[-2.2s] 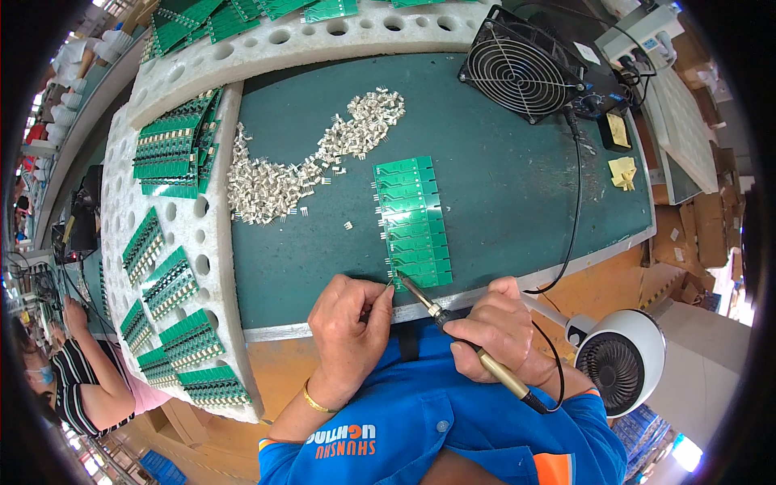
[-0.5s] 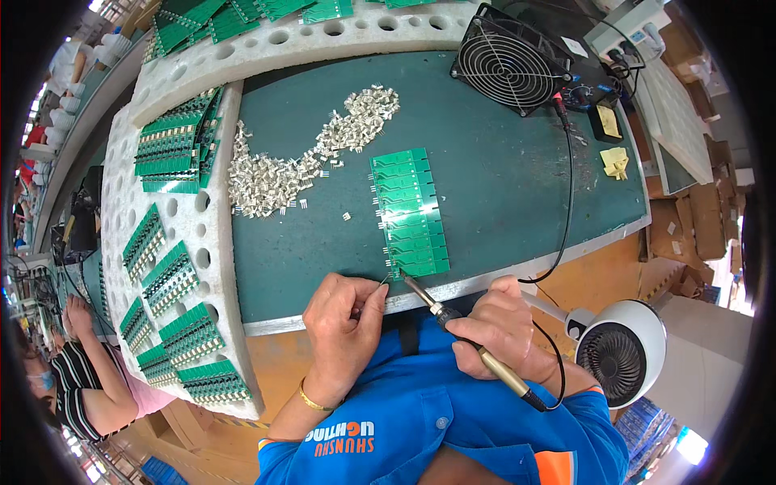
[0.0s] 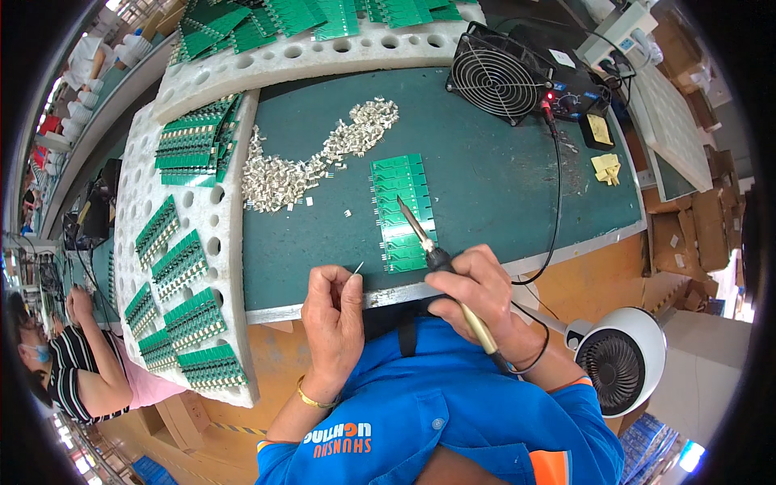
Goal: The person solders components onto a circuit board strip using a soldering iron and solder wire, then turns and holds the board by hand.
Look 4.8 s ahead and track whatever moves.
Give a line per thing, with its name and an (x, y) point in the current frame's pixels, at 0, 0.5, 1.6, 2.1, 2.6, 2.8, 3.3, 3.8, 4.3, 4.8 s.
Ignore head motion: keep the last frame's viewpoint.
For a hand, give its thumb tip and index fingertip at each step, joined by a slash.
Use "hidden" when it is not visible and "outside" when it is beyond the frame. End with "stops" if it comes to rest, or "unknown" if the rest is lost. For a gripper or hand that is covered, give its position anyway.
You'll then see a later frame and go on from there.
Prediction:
soldering iron with gold handle: (451, 279) (452, 288) (462, 308) (460, 309) (459, 311) (459, 315) (459, 321) (459, 321) (451, 327) (452, 327)
thin solder wire: (356, 270) (375, 271) (382, 268) stops
left hand: (358, 277)/(349, 283) (369, 277)/(367, 280) (375, 276)/(369, 279) stops
right hand: (422, 309)/(431, 280) (431, 309)/(437, 287) (450, 312)/(448, 295) (449, 308)/(446, 296) (448, 311)/(445, 298) (448, 317)/(444, 302) (447, 325)/(443, 308) (445, 325)/(442, 306) (437, 331)/(437, 311) (440, 329)/(437, 312)

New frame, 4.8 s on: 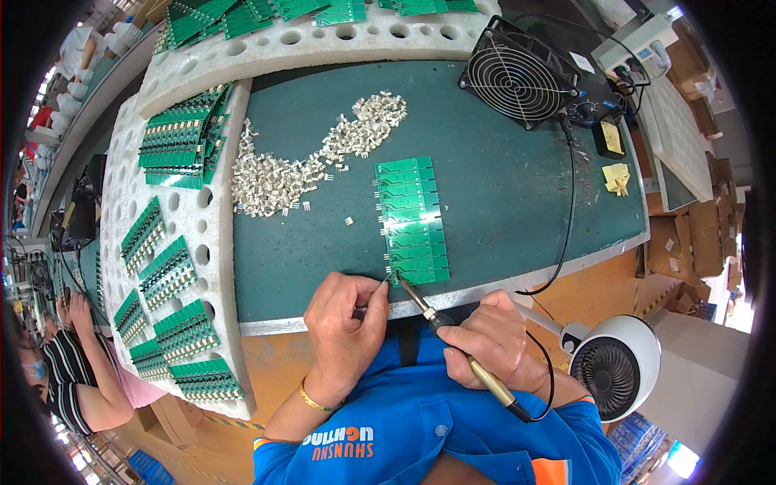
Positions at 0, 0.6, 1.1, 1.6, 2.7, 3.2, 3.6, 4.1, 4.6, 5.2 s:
thin solder wire: (386, 279) (354, 289) (381, 290) (385, 287) (386, 290) (388, 289) (389, 290) (390, 290) (392, 289) (386, 287)
left hand: (380, 287)/(374, 294) (347, 298)/(342, 301) (376, 296)/(370, 301) (379, 295)/(373, 303) (381, 298)/(377, 305) (380, 299)/(377, 304) (382, 300)/(377, 306) (382, 299)/(378, 304) (386, 297)/(381, 300) (380, 293)/(375, 298)
right hand: (445, 346)/(444, 331) (461, 343)/(459, 330) (458, 344)/(455, 332) (454, 343)/(451, 330) (447, 350)/(446, 333) (435, 365)/(440, 341) (433, 366)/(440, 342) (432, 370)/(440, 344) (432, 367)/(439, 347) (441, 363)/(447, 344)

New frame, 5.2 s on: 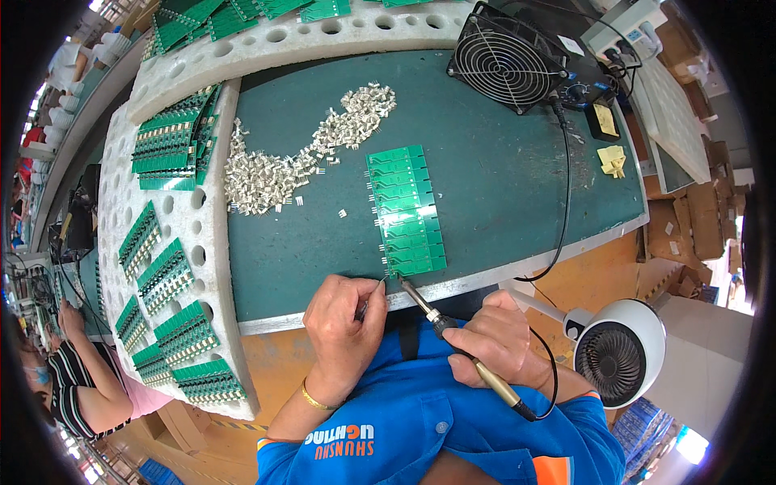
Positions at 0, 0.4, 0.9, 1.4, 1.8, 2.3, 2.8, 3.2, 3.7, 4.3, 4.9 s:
soldering iron with gold handle: (461, 347) (458, 344) (474, 321) (454, 263) (454, 264) (461, 261) (473, 256) (471, 256) (615, 212) (649, 170) (491, 327)
thin solder wire: (383, 279) (383, 278) (361, 275) (355, 261) (360, 261) (376, 258) (396, 258) (390, 265) (370, 274) stops
green circuit board strip: (406, 210) (406, 210) (406, 210) (406, 210) (405, 211) (418, 209) (425, 205) (420, 209) (411, 211) stops
left hand: (377, 285)/(372, 290) (378, 287)/(372, 292) (362, 279)/(354, 283) (364, 265)/(358, 266) (374, 259)/(372, 254) (399, 258)/(402, 260) (422, 254)/(424, 259) (419, 274)/(413, 275) (396, 280)/(393, 279) stops
right hand: (442, 353)/(447, 334) (440, 350)/(443, 332) (449, 344)/(453, 314) (428, 285)/(435, 265) (429, 284)/(437, 265) (435, 275)/(444, 259) (443, 268)/(456, 252) (445, 271)/(455, 251) (595, 204)/(602, 193) (640, 158)/(640, 140) (485, 348)/(479, 324)

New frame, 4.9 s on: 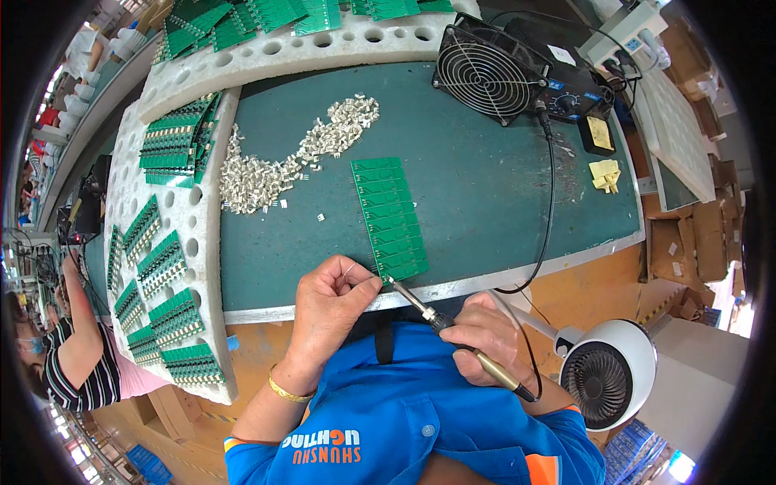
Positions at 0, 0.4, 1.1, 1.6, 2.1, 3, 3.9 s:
soldering iron with gold handle: (458, 336) (458, 333) (457, 332) (461, 330) (471, 310) (451, 263) (464, 258)
thin solder wire: (347, 272) (345, 273) (346, 272) (347, 269) (344, 274) (372, 267) (387, 261)
green circuit board strip: (389, 219) (390, 218) (389, 217) (389, 217) (388, 217) (404, 204) (406, 200)
left hand: (376, 281)/(367, 283) (376, 281)/(366, 281) (376, 282)/(366, 279) (375, 282)/(367, 276) (373, 283)/(364, 272) (395, 276)/(398, 263) (420, 270)/(417, 264)
right hand: (451, 356)/(446, 332) (449, 350)/(446, 331) (446, 346)/(445, 332) (451, 342)/(450, 329) (451, 336)/(457, 312) (420, 275)/(426, 261) (427, 270)/(446, 253)

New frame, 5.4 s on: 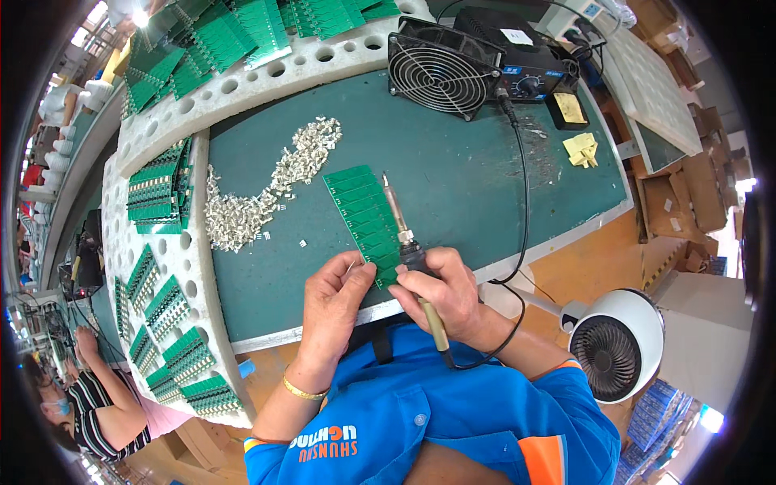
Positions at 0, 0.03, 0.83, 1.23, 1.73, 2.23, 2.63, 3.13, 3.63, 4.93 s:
soldering iron with gold handle: (418, 272) (419, 272) (436, 274) (442, 250) (454, 238) (456, 237) (453, 238) (446, 233) (443, 224) (430, 225)
thin solder wire: (350, 267) (349, 267) (343, 269) (352, 284) (353, 292) (340, 283) (330, 275) (316, 265) (323, 275) hidden
green circuit board strip: (366, 224) (366, 224) (354, 229) (346, 245) (351, 252) (353, 248) (352, 250) (334, 250) (329, 237) (325, 235)
small white connector: (302, 244) (302, 244) (302, 244) (302, 244) (302, 244) (305, 243) (319, 253) (339, 266) (351, 269) hidden
left hand: (370, 266)/(376, 258) (368, 264)/(375, 257) (358, 269)/(368, 256) (368, 283)/(377, 266) (371, 290)/(372, 271) (314, 245)/(305, 235) (322, 252)/(313, 244) (336, 255)/(340, 255) (347, 261)/(352, 262) (348, 263)/(339, 248)
right hand: (394, 289)/(401, 275) (395, 288)/(403, 275) (409, 289)/(413, 276) (407, 273)/(416, 247) (412, 260)/(434, 229) (414, 257)/(436, 228) (412, 258)/(436, 230) (401, 260)/(428, 226) (397, 248)/(428, 215) (388, 249)/(412, 221)

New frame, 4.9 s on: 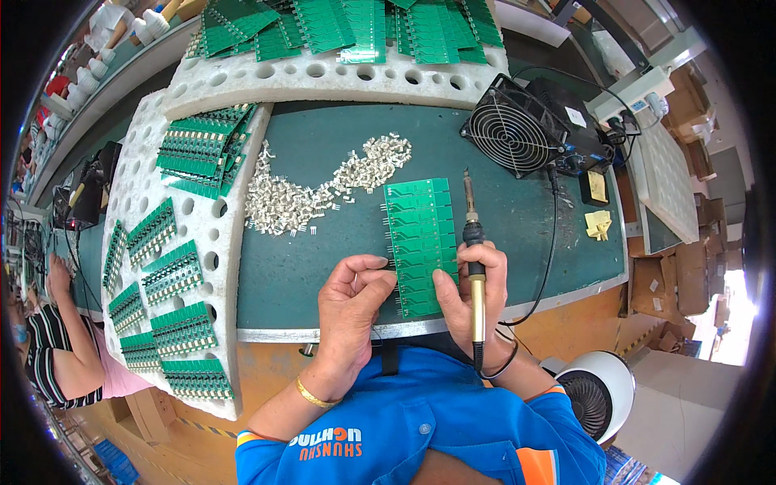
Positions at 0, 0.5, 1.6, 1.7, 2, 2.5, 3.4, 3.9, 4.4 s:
soldering iron with gold handle: (475, 259) (476, 260) (469, 258) (466, 257) (454, 261) (443, 268) (376, 260) (411, 263) (429, 276)
thin solder wire: hidden hidden hidden hidden (352, 279) (350, 282) (360, 292) (367, 289) (369, 289)
green circuit board strip: (422, 246) (426, 248) (419, 249) (416, 250) (411, 252) (396, 259) (383, 239) stops
left hand: (389, 277)/(382, 261) (393, 272)/(383, 258) (389, 284)/(382, 262) (388, 285)/(380, 261) (384, 283)/(365, 261) (377, 285)/(353, 260) (381, 281)/(342, 245) (381, 282)/(378, 276) (378, 287)/(373, 286)
right hand: (431, 273)/(461, 252) (432, 272)/(461, 252) (429, 270)/(455, 250) (427, 269)/(452, 249) (421, 275)/(440, 253) (410, 278)/(422, 262) (371, 286)/(361, 270) (395, 282)/(393, 264) (404, 295)/(410, 277)

